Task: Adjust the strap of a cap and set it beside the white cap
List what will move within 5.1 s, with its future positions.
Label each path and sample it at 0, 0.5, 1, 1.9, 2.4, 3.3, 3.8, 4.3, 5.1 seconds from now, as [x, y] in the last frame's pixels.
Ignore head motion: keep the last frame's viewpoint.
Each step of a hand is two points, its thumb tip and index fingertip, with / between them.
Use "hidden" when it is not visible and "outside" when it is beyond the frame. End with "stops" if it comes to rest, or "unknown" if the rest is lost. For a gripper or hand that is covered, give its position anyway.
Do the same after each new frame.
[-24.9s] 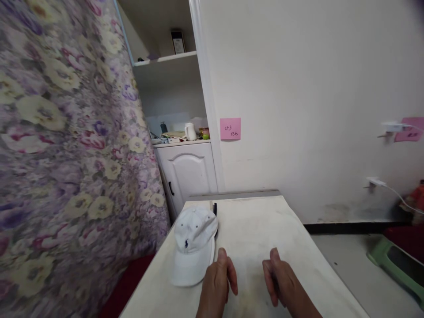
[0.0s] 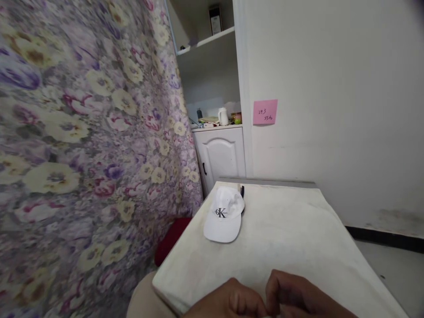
pale blue cap with small dark logo: hidden [283, 289] [306, 264] [277, 279] [274, 277] [271, 279] [271, 281] [276, 284] [275, 282]

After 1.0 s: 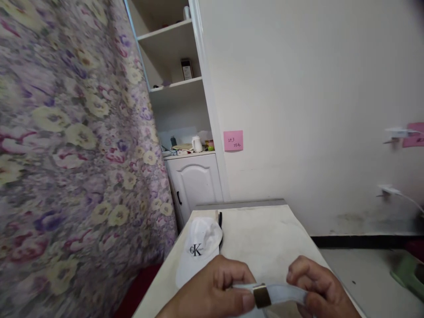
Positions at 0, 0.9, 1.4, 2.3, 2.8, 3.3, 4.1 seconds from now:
pale blue cap with small dark logo: [272, 300] outside outside outside outside outside outside
left hand: [261, 308]/[256, 314] outside unknown
right hand: [302, 296]/[290, 290] outside outside/[261, 317] [252, 313]/[258, 317] outside/[257, 317] outside outside

